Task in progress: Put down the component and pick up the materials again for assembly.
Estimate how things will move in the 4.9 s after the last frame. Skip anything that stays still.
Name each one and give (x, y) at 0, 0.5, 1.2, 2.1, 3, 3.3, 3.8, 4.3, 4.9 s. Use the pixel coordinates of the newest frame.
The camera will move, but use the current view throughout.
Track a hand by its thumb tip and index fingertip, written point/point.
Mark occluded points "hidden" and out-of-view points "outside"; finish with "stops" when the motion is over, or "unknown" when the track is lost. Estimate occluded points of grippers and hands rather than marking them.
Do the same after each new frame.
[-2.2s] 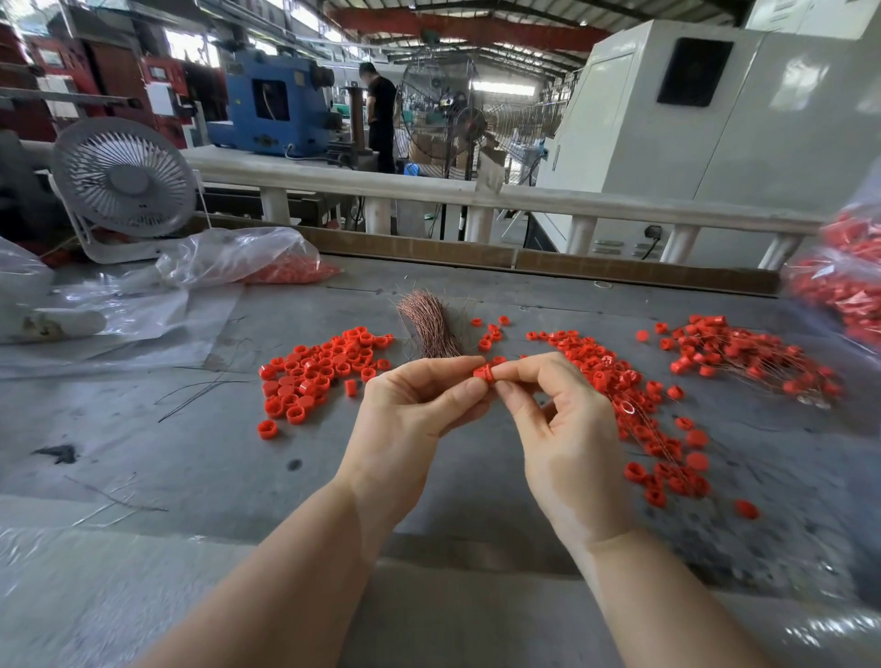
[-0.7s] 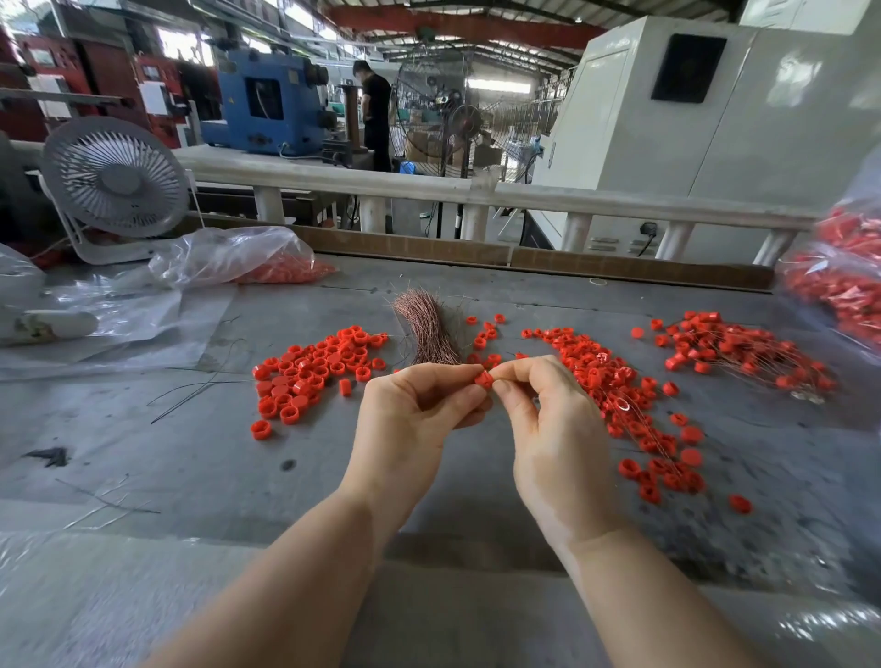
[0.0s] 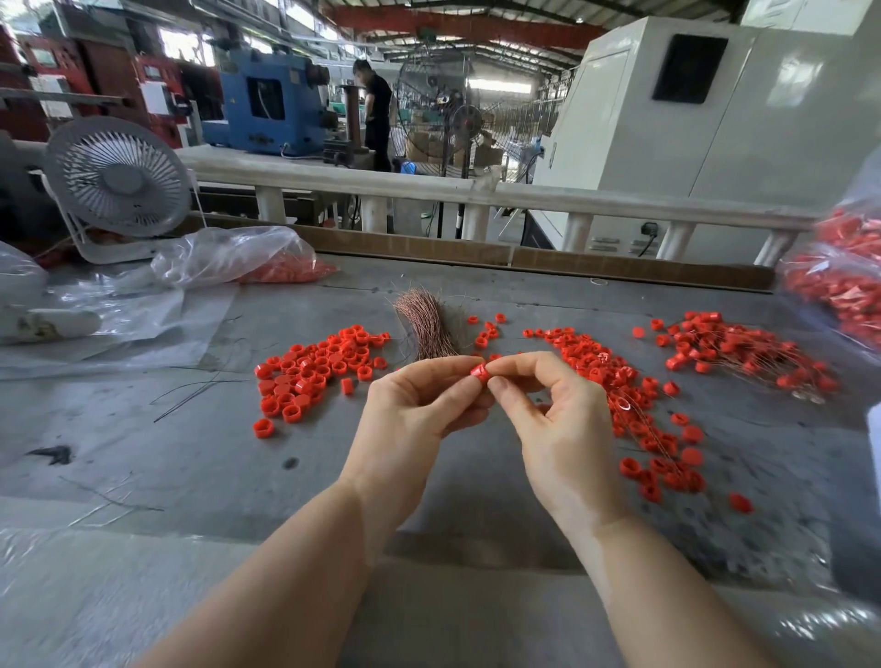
red plastic cap: (480, 373) (485, 376) (480, 378) (483, 371) (487, 378) (486, 382) (470, 378) (460, 365) (452, 368)
left hand: (480, 382)/(489, 363) (485, 387)/(496, 367) (481, 388)/(489, 369) (480, 382)/(489, 361) (485, 386)/(497, 369) (485, 391)/(495, 376) (484, 387)/(484, 373) (456, 365)/(483, 352) (453, 366)/(477, 356)
right hand: (487, 377)/(482, 370) (488, 377)/(489, 376) (493, 380)/(480, 377) (492, 372)/(484, 367) (499, 377)/(494, 379) (501, 381)/(489, 384) (494, 385)/(475, 386) (525, 362)/(506, 358) (527, 364)/(508, 363)

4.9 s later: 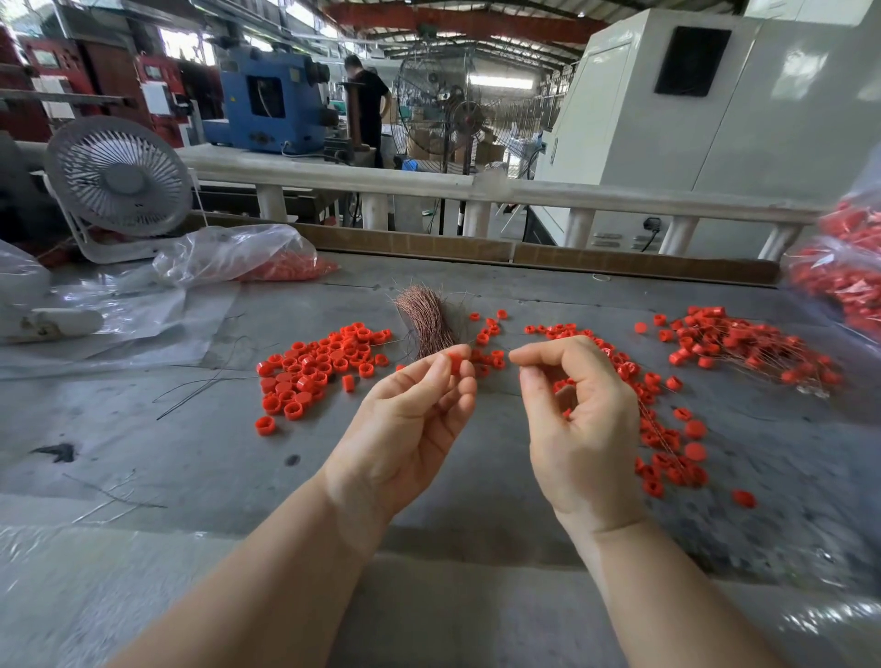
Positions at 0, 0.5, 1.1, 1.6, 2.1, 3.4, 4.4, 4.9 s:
red plastic cap: (453, 364) (480, 384) (486, 385) (470, 372) (486, 369) (486, 368) (491, 367) (492, 374)
thin copper wire: (504, 366) (504, 414) (507, 420) (495, 422) (504, 415) (499, 401) (497, 400) (485, 384)
left hand: (454, 361)/(478, 352) (483, 384)/(494, 374) (501, 396)/(505, 374) (488, 376)/(479, 362) (485, 378)/(494, 359) (492, 388)/(495, 371) (487, 383)/(486, 368) (477, 379)/(485, 377)
right hand: (528, 359)/(509, 357) (513, 365)/(493, 365) (498, 376)/(488, 374) (489, 378)/(485, 370) (493, 368)/(487, 366) (484, 371)/(484, 379) (472, 377)/(476, 355) (486, 364)/(488, 388)

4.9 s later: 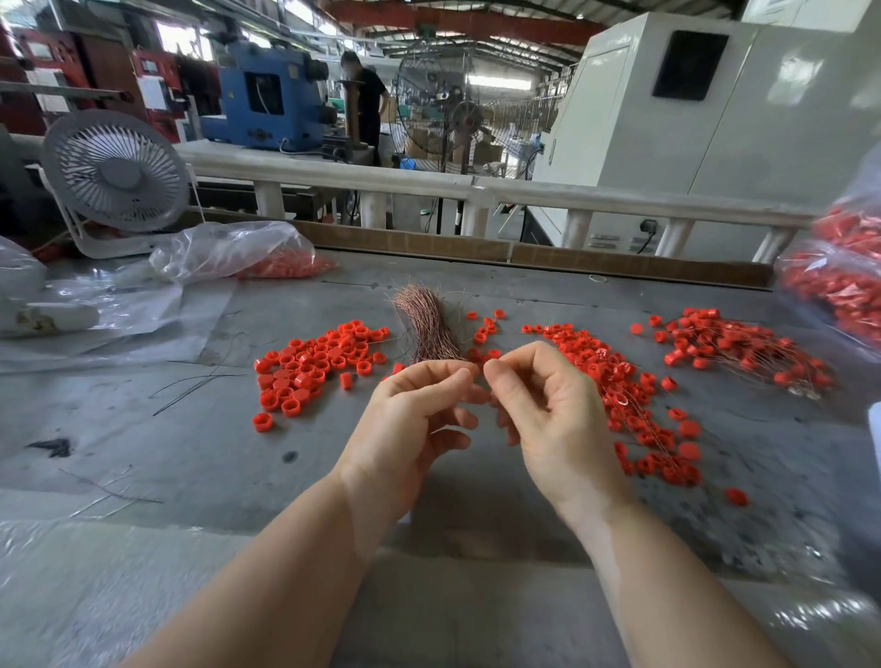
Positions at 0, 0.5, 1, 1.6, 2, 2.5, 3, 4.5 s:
red plastic cap: (490, 373) (491, 380) (491, 386) (469, 371) (474, 374) (481, 372) (477, 370) (470, 391)
left hand: (475, 378)/(483, 375) (475, 377)/(482, 381) (483, 377)/(488, 383) (471, 377)/(483, 360) (471, 381)/(494, 362) (474, 383)/(490, 361) (470, 378)/(486, 358) (484, 395)/(495, 387)
right hand: (485, 363)/(487, 386) (475, 375)/(481, 403) (461, 392)/(479, 379) (497, 384)/(487, 353) (475, 378)/(477, 361) (470, 380)/(474, 358) (468, 379)/(472, 351) (486, 381)/(479, 382)

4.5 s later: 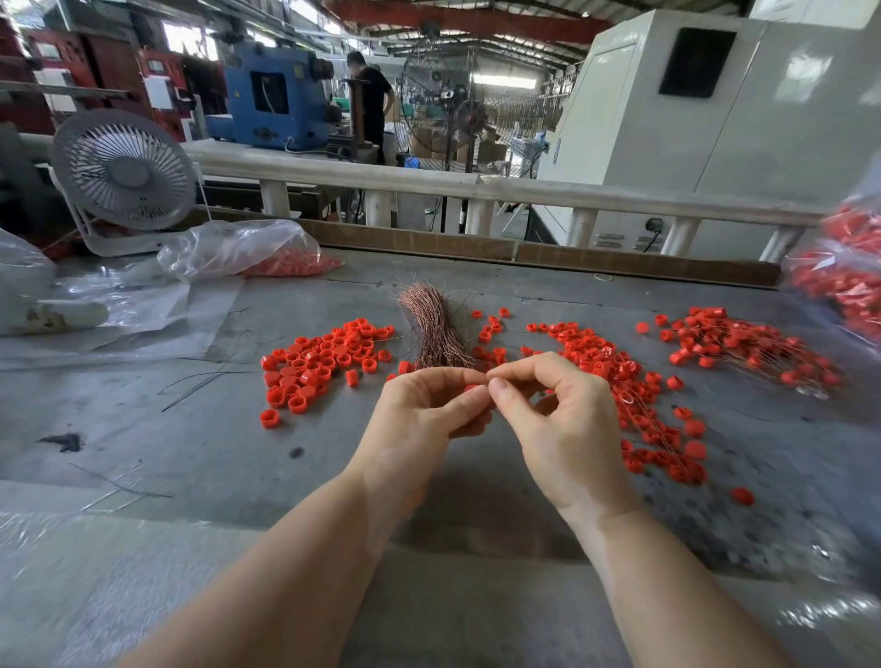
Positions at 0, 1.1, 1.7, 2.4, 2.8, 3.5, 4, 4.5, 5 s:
red plastic cap: (475, 388) (477, 381) (485, 372) (485, 370) (484, 367) (496, 365) (498, 372) (495, 368) (492, 379)
left hand: (489, 393)/(499, 385) (475, 358)/(497, 384) (482, 378)/(492, 368) (486, 385)/(497, 368) (492, 381)/(494, 362) (482, 376)/(499, 367) (485, 376)/(497, 368) (481, 373)/(498, 361) (490, 379)/(497, 378)
right hand: (491, 378)/(484, 379) (478, 383)/(470, 370) (486, 375)/(483, 360) (487, 374)/(482, 361) (485, 374)/(481, 357) (487, 369)/(488, 362) (487, 374)/(489, 376) (488, 372)/(492, 372) (488, 381)/(492, 386)

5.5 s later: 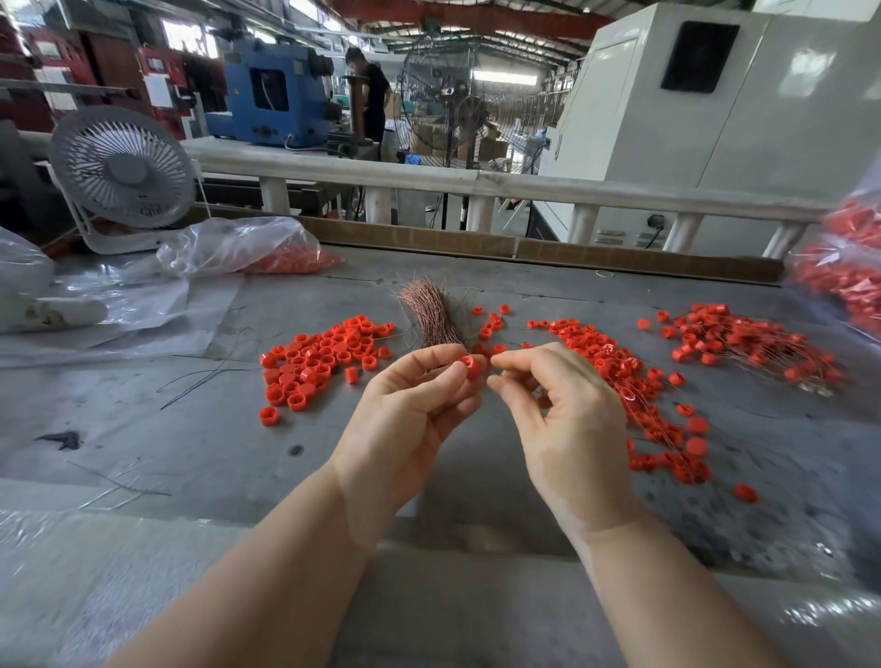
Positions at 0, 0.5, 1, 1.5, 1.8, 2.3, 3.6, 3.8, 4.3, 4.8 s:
red plastic cap: (472, 366) (470, 372) (470, 377) (473, 397) (477, 399) (483, 409) hidden hidden hidden hidden
thin copper wire: (489, 369) (490, 372) (489, 376) (487, 401) (487, 404) hidden (487, 409) hidden hidden hidden
left hand: (466, 373)/(468, 355) (469, 385)/(475, 354) (474, 387)/(470, 359) (473, 394)/(474, 381) (472, 399)/(477, 390) (476, 410)/(486, 395) (477, 401)/(467, 389) (490, 412)/(474, 395) (496, 420)/(471, 400) (487, 395)/(476, 393)
right hand: (494, 369)/(494, 363) (496, 366)/(490, 365) (495, 375)/(492, 374) (494, 395)/(486, 396) (489, 397)/(483, 398) (488, 406)/(484, 408) (493, 406)/(486, 408) (498, 406)/(489, 406) (506, 410)/(486, 406) (502, 401)/(487, 402)

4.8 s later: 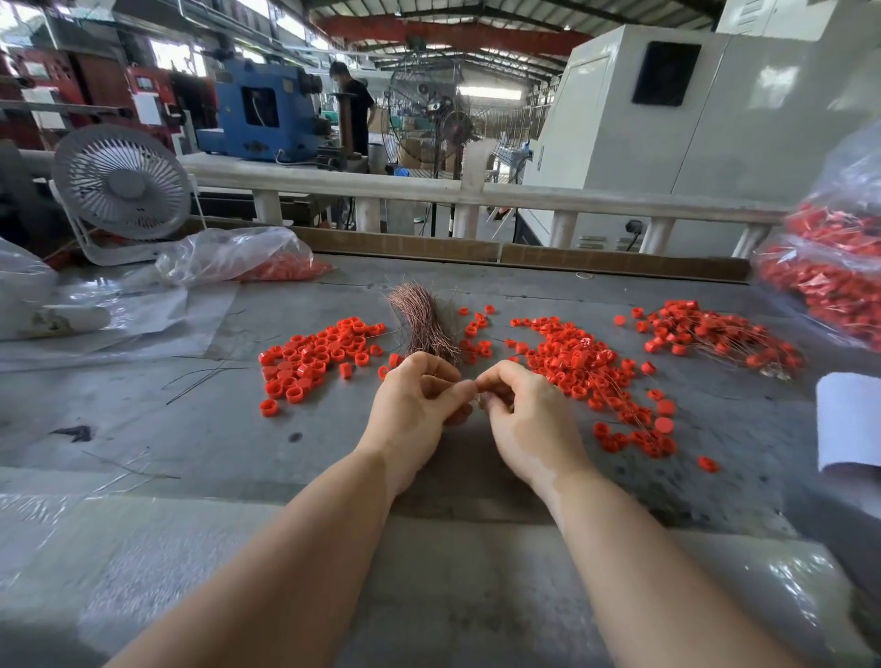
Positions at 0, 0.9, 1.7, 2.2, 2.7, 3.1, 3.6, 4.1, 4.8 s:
red plastic cap: hidden (471, 374) (476, 373) (477, 369) (473, 370) (463, 370) (463, 368) (467, 387) (430, 356)
thin copper wire: hidden hidden hidden hidden hidden (472, 373) (473, 371) (487, 372) (507, 374)
left hand: (470, 383)/(460, 381) (466, 383)/(473, 373) (468, 382)/(476, 380) (477, 382)/(482, 368) (473, 374)/(480, 364) (458, 373)/(462, 361) (461, 373)/(474, 360) (463, 374)/(465, 360) (424, 347)/(426, 343)
right hand: (484, 389)/(470, 389) (475, 374)/(466, 375) (473, 372)/(469, 372) (474, 368)/(471, 367) (471, 375)/(468, 365) (469, 372)/(470, 365) (473, 368)/(475, 371) (473, 376)/(472, 382) (511, 367)/(501, 364)

